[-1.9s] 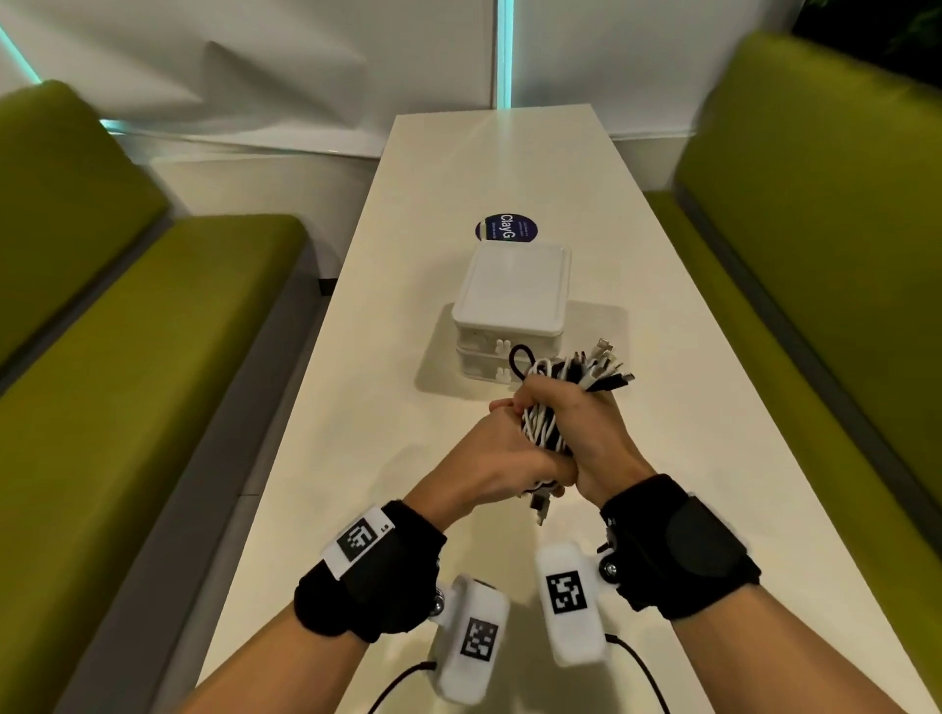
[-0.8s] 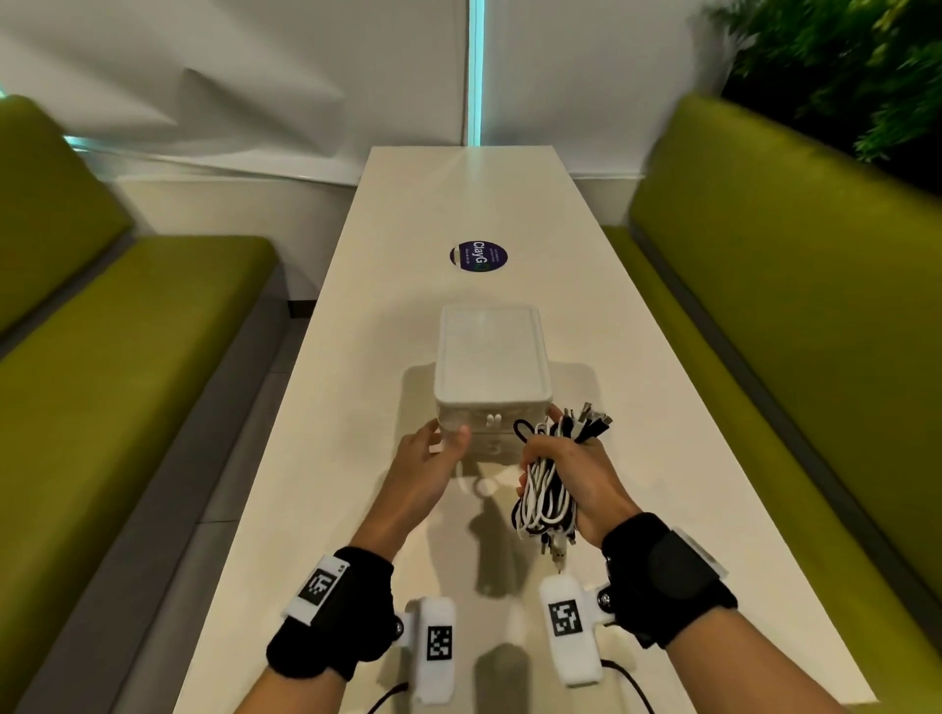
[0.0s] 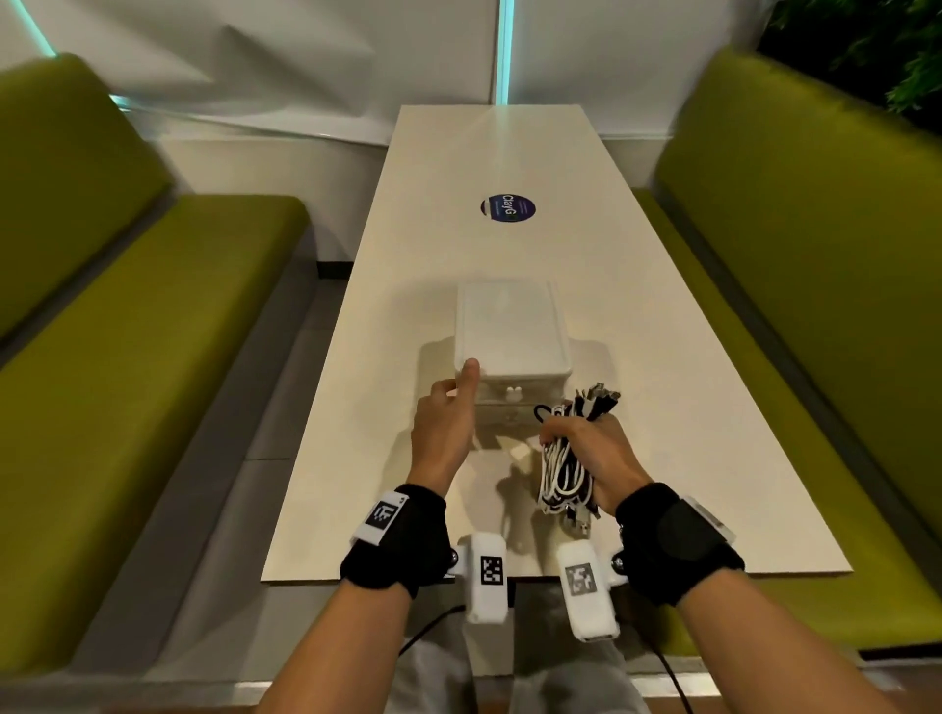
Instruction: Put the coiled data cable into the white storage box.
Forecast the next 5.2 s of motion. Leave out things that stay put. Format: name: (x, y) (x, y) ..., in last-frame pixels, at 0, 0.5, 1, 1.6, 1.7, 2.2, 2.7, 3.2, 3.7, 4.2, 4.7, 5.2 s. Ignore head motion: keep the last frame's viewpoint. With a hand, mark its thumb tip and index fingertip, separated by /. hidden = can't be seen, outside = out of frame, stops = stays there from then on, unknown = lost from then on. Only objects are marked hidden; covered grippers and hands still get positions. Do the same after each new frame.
bundle of black and white data cables: (570, 456) (596, 476) (610, 489) (554, 437) (531, 432) (516, 437) (494, 431) (488, 423) (498, 424) (517, 424) (517, 422) (526, 418)
white storage box with drawers: (511, 345) (495, 323) stops
clear plastic drawer: (511, 417) (511, 439) (511, 461) (501, 461) (501, 462) (493, 458) (496, 448) (509, 429) stops
left hand: (474, 353)/(468, 377) (471, 361)/(465, 381) (476, 360)/(467, 420) (478, 432)/(467, 416) (473, 436)/(467, 412) (466, 436)/(465, 421) (467, 430)/(470, 436) (493, 403)/(483, 412) (505, 456)/(502, 399) (513, 443)/(494, 387) (537, 464)/(502, 403) (541, 454)/(498, 407)
right hand: (545, 444)/(558, 440) (566, 468)/(593, 456) (577, 488)/(593, 473) (524, 430)/(545, 423) (506, 427)/(524, 422) (489, 420)/(502, 419) (475, 411)/(526, 392) (477, 411)/(524, 396) (483, 402)/(525, 389) (480, 403)/(496, 389) (496, 411)/(488, 395) (517, 426)/(509, 414)

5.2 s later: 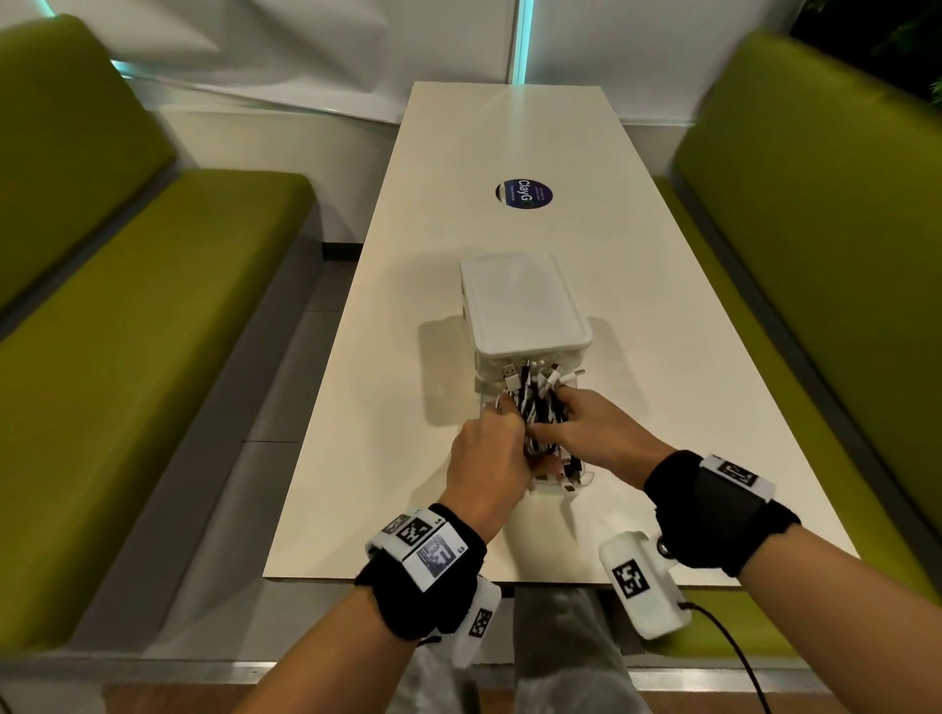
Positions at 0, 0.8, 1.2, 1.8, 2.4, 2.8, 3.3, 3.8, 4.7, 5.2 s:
bundle of black and white data cables: (542, 418) (522, 413) (521, 407) (514, 414) (523, 414) (534, 418) (529, 415) (526, 418) (526, 414) (519, 424)
left hand: (557, 456)/(512, 405) (502, 456)/(503, 420) (509, 458)/(505, 453) (506, 417)/(500, 416) (509, 440)/(515, 383) (526, 448)/(510, 384) (526, 455)/(516, 377) (531, 436)/(516, 387) (529, 453)/(512, 409) (487, 437)/(515, 387)
right hand: (533, 427)/(525, 413) (529, 437)/(538, 396) (521, 420)/(530, 374) (519, 444)/(518, 391) (518, 438)/(518, 382) (539, 456)/(544, 370) (524, 462)/(511, 375) (528, 455)/(516, 373) (532, 454)/(517, 399) (498, 464)/(516, 385)

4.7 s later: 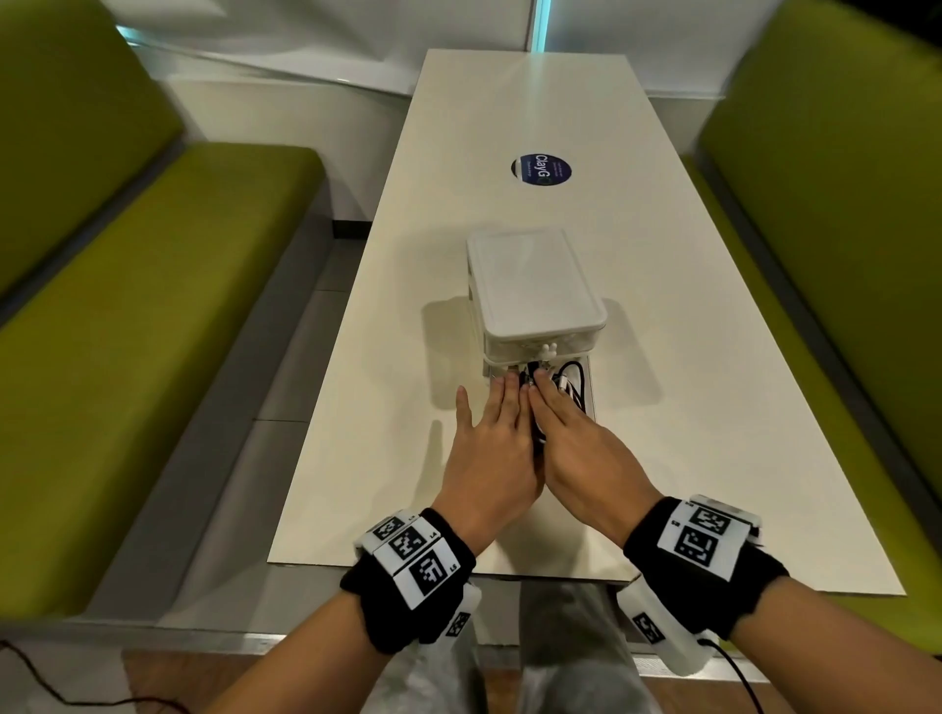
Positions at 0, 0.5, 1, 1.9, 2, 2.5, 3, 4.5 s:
left hand: (542, 443)/(524, 396) (498, 426)/(528, 373) (504, 430)/(515, 402) (512, 442)/(524, 393) (514, 449)/(525, 397) (511, 315)/(522, 281) (510, 332)/(526, 290) (500, 344)/(525, 307)
right hand: (544, 444)/(530, 387) (509, 454)/(529, 372) (491, 493)/(528, 382) (477, 479)/(531, 380) (481, 481)/(527, 380) (488, 469)/(520, 378) (494, 468)/(524, 370) (509, 455)/(532, 370)

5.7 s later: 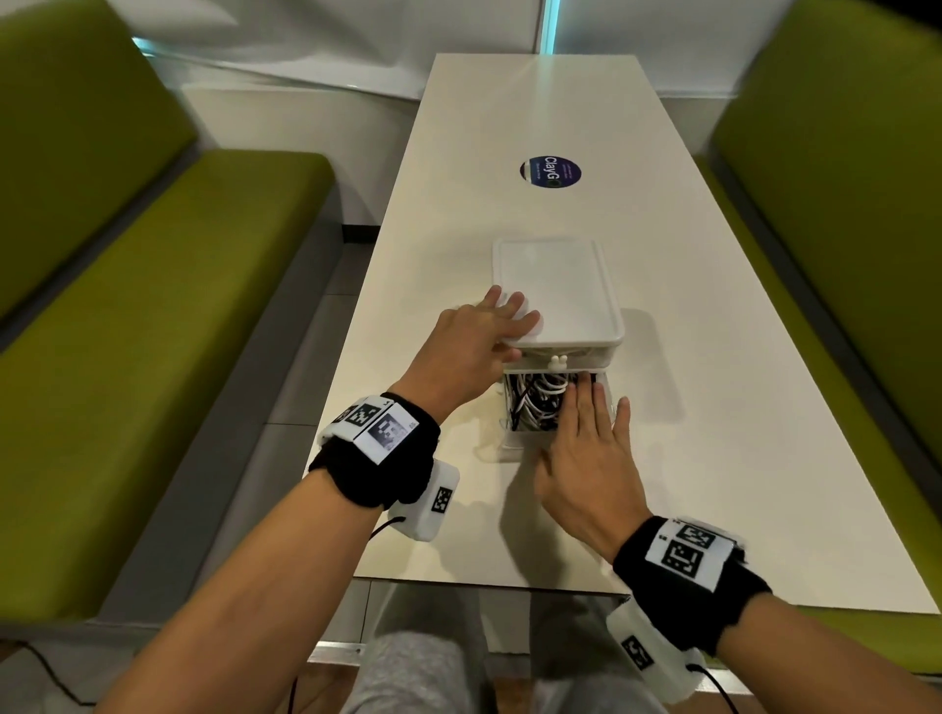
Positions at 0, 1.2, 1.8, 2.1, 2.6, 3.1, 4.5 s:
white storage box with drawers: (556, 305) (556, 305) (556, 305) (556, 309) (551, 308) (550, 314) (564, 260)
clear plastic drawer: (553, 415) (553, 413) (548, 412) (550, 409) (549, 401) (546, 400) (560, 332)
left hand: (511, 348)/(537, 315) (512, 349)/(537, 313) (534, 405)/(494, 289) (534, 430)/(508, 306) (526, 414)/(500, 336) (506, 404)/(492, 349) (527, 307)/(516, 298)
right hand: (550, 453)/(578, 390) (576, 463)/(537, 409) (585, 435)/(571, 411) (587, 435)/(569, 416) (568, 408)/(602, 355) (570, 410)/(597, 349) (600, 327)/(613, 306)

